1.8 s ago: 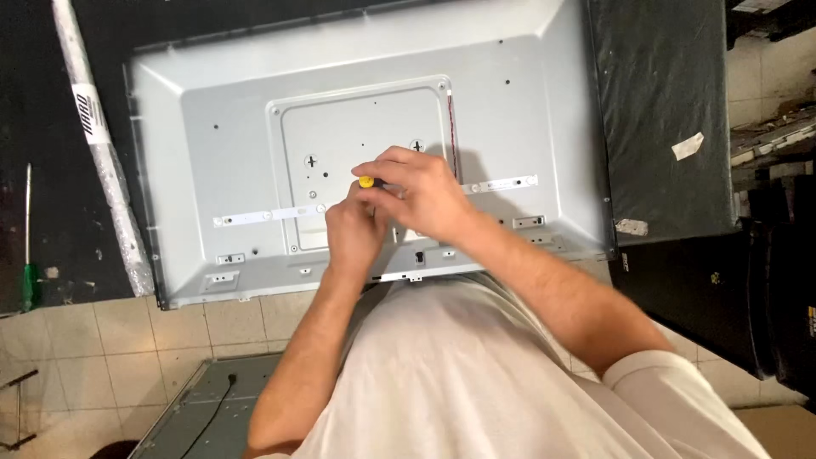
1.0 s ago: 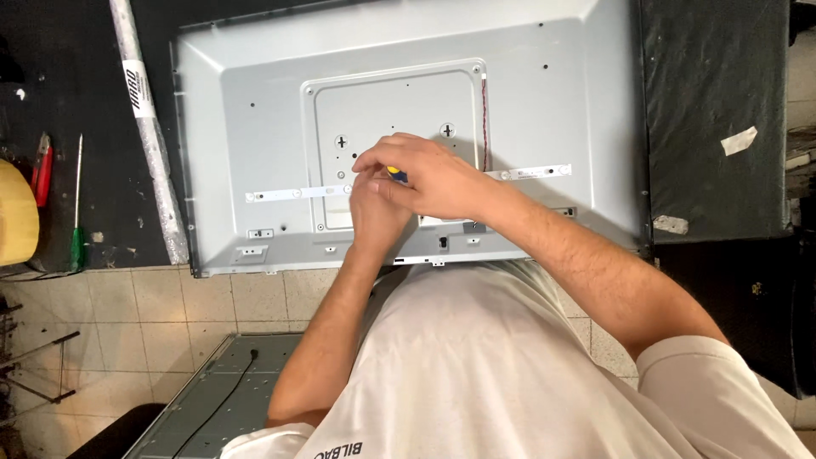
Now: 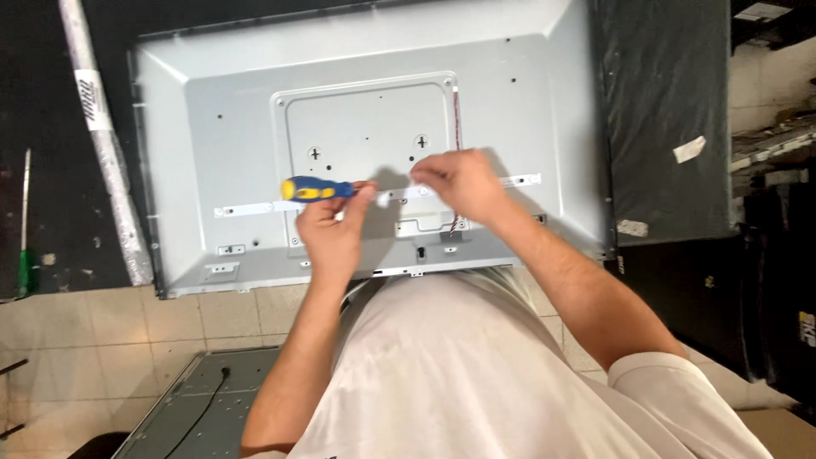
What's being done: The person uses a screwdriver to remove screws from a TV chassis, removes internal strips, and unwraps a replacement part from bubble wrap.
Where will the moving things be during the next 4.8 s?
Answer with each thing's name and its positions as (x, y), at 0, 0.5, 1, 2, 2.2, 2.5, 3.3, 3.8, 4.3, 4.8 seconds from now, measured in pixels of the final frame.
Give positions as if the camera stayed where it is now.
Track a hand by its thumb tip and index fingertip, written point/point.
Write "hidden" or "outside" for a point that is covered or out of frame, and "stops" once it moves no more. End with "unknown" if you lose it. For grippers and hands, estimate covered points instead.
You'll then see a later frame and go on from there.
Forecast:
blue and yellow screwdriver: (326, 190) (305, 216) (296, 223) (299, 235) (305, 229) (240, 227) (204, 220) (225, 205) (222, 207) (217, 206)
white LED strip: (386, 196) (386, 196) (386, 196) (386, 196) (386, 196) (386, 196) (373, 198) (368, 198) stops
small black screw: (413, 177) (516, 55) (516, 41) stops
left hand: (371, 191)/(363, 186) (345, 217)/(339, 215) (334, 221)/(330, 218) (340, 223)/(333, 217) (344, 216)/(336, 212) (274, 216)/(254, 210) (215, 236)/(201, 214) (223, 217)/(223, 205) stops
right hand: (415, 175)/(410, 172) (518, 61)/(515, 59) (535, 42)/(535, 27) (523, 83)/(517, 83) (524, 80)/(519, 82) (517, 81)/(514, 77) (427, 196)/(425, 186) (420, 197)/(421, 188) (424, 200)/(421, 185) (395, 212)/(413, 193)

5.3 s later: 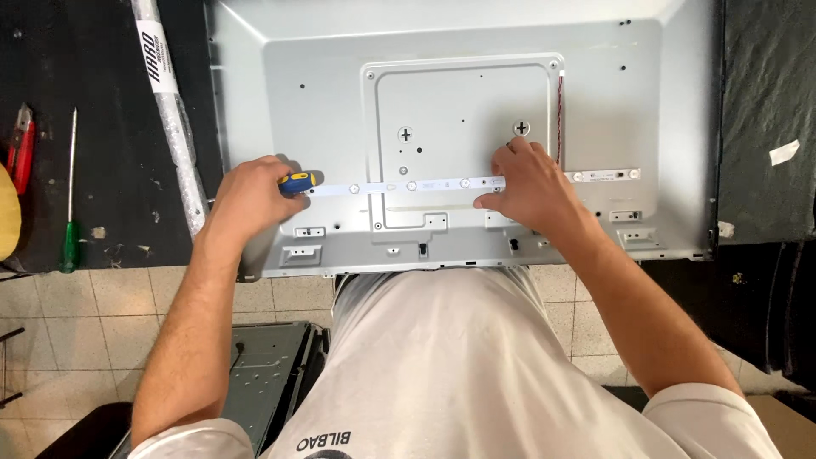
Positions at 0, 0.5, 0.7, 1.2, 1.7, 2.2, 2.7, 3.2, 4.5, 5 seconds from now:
blue and yellow screwdriver: (296, 184) (295, 185) (295, 186) (295, 184) (286, 190) (252, 144) (254, 360) (120, 165) hidden (70, 199)
white LED strip: (456, 184) (456, 184) (456, 185) (466, 184) (471, 174) outside outside outside stops
long bubble-wrapped package: (162, 79) (162, 79) (162, 79) (162, 79) (162, 79) (162, 79) (162, 79) (162, 79) outside outside
left hand: (304, 201)/(296, 186) (304, 202)/(299, 186) (306, 204)/(301, 188) (308, 202)/(301, 184) (303, 200)/(303, 182) (282, 133)/(267, 114) (269, 336)/(261, 339) (126, 173)/(106, 164) outside outside
right hand: (478, 203)/(499, 177) (467, 204)/(498, 178) (481, 193)/(499, 176) (494, 189)/(503, 177) (505, 176)/(512, 164) outside outside (406, 68)/(408, 62) (152, 274)/(128, 249) (169, 327)/(158, 324)

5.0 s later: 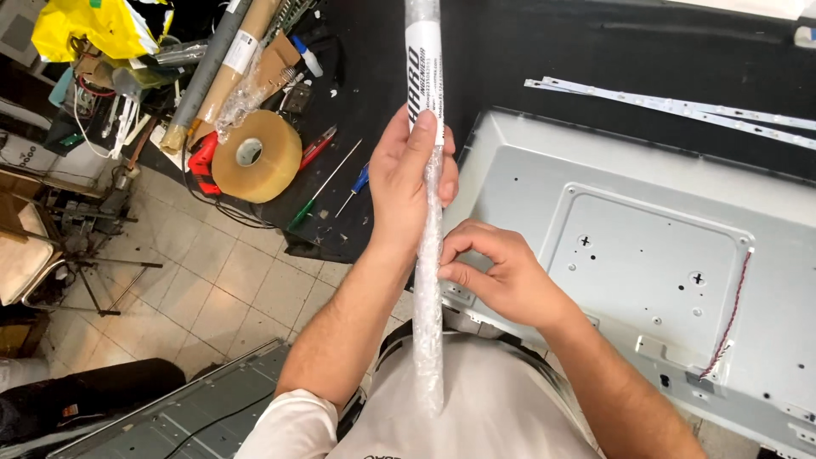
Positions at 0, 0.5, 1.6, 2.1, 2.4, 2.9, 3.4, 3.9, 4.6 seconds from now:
long bubble-wrapped package: (426, 108) (413, 105) (398, 82) (397, 91) (332, 74) (321, 86) (295, 56) (278, 69) (290, 78)
left hand: (425, 120)/(433, 103) (409, 113)/(423, 97) (383, 77)/(410, 79) (379, 85)/(406, 65) (324, 70)/(349, 83) (364, 81)/(327, 78) (330, 68)/(336, 62) (324, 77)/(334, 66) (321, 130)/(372, 156)
right hand: (438, 269)/(436, 262) (426, 258)/(423, 257) (426, 217)/(418, 222) (442, 258)/(433, 262) (438, 283)/(435, 298) (441, 205)/(469, 226) (446, 256)/(471, 245) (494, 224)/(520, 248) (437, 207)/(436, 206)

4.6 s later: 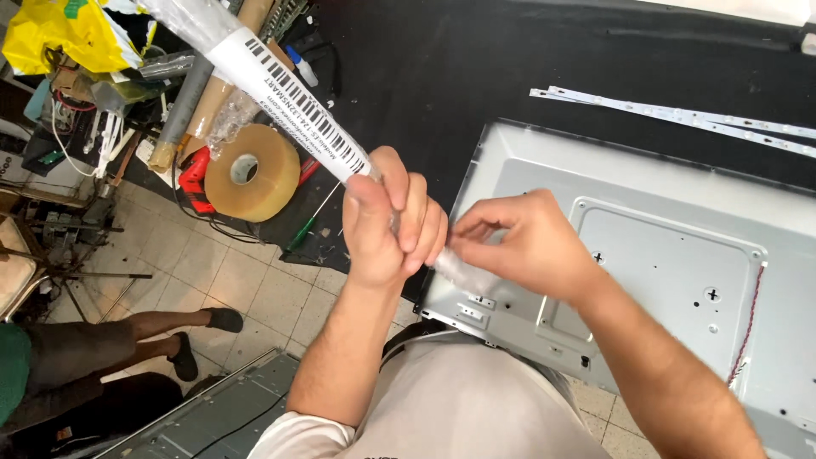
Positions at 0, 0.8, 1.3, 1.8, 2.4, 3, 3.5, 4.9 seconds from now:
long bubble-wrapped package: (300, 112) (235, 116) (239, 145) (199, 193) (194, 263) (225, 178) (250, 155) (370, 91)
left hand: (343, 180)/(398, 203) (316, 141)/(336, 133) (332, 168)/(381, 212) (297, 211)/(354, 253) (284, 315)/(340, 328) (291, 208)/(341, 263) (299, 164)/(332, 216) (412, 162)/(436, 161)
right hand: (459, 243)/(458, 242) (450, 220)/(448, 215) (454, 203)/(452, 205) (452, 234)/(444, 235) (453, 314)/(444, 309) (461, 319)/(482, 332) (520, 306)/(527, 328) (465, 273)/(461, 265)

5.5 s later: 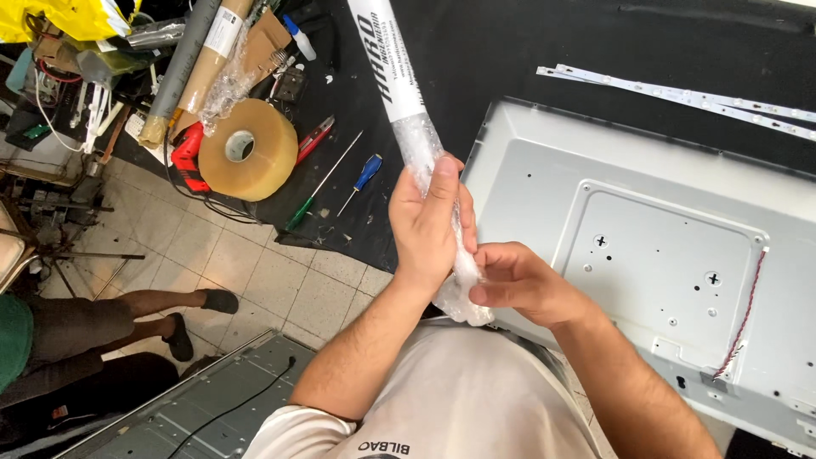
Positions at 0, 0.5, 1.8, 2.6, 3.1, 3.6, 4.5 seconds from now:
long bubble-wrapped package: (393, 70) (337, 76) (363, 83) (279, 82) (214, 112) (115, 98) (257, 121)
left hand: (445, 163)/(459, 168) (411, 167)/(425, 172) (422, 164)/(433, 175) (345, 125)/(364, 137) (286, 132)/(316, 159) (192, 107)/(220, 120) (291, 188)/(294, 202)
right hand: (459, 300)/(475, 292) (468, 280)/(460, 275) (465, 296)/(458, 289) (507, 312)/(500, 321) (490, 292)/(496, 314) (550, 273)/(542, 291) outside

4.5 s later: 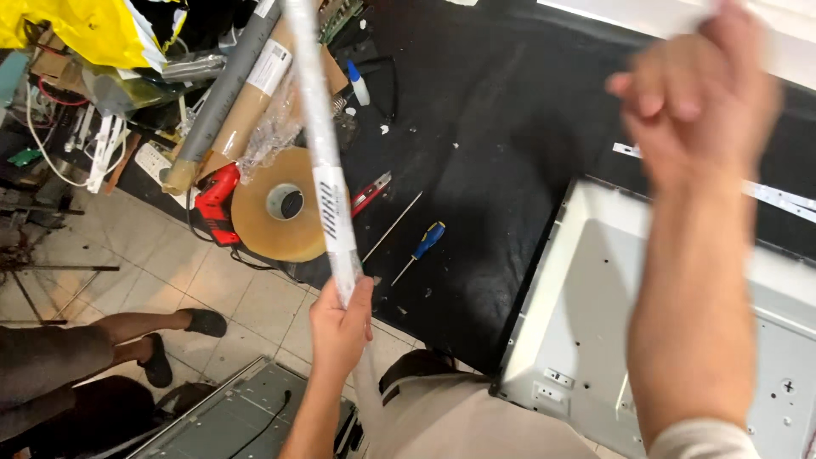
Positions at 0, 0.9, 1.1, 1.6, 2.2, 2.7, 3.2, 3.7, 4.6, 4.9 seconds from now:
long bubble-wrapped package: (331, 204) (614, 295) (664, 321) (747, 350) (744, 358) (752, 366) (701, 413) outside (666, 451) (645, 454)
left hand: (367, 283)/(368, 297) (570, 372)/(562, 352) (612, 388)/(594, 368) (666, 397)/(646, 374) (673, 393)/(662, 373) (667, 403)/(681, 397) (732, 449)/(713, 392) (745, 429)/(755, 456) (702, 381)/(697, 445) (678, 388)/(695, 449)
right hand: (727, 9)/(713, 92) (609, 335)/(605, 306) (648, 355)/(650, 337) (739, 369)/(716, 322) (728, 367)/(712, 323) (760, 364)/(742, 325) (768, 378)/(754, 354) (757, 409)/(775, 407) (741, 381)/(747, 387) (725, 400)/(727, 397)

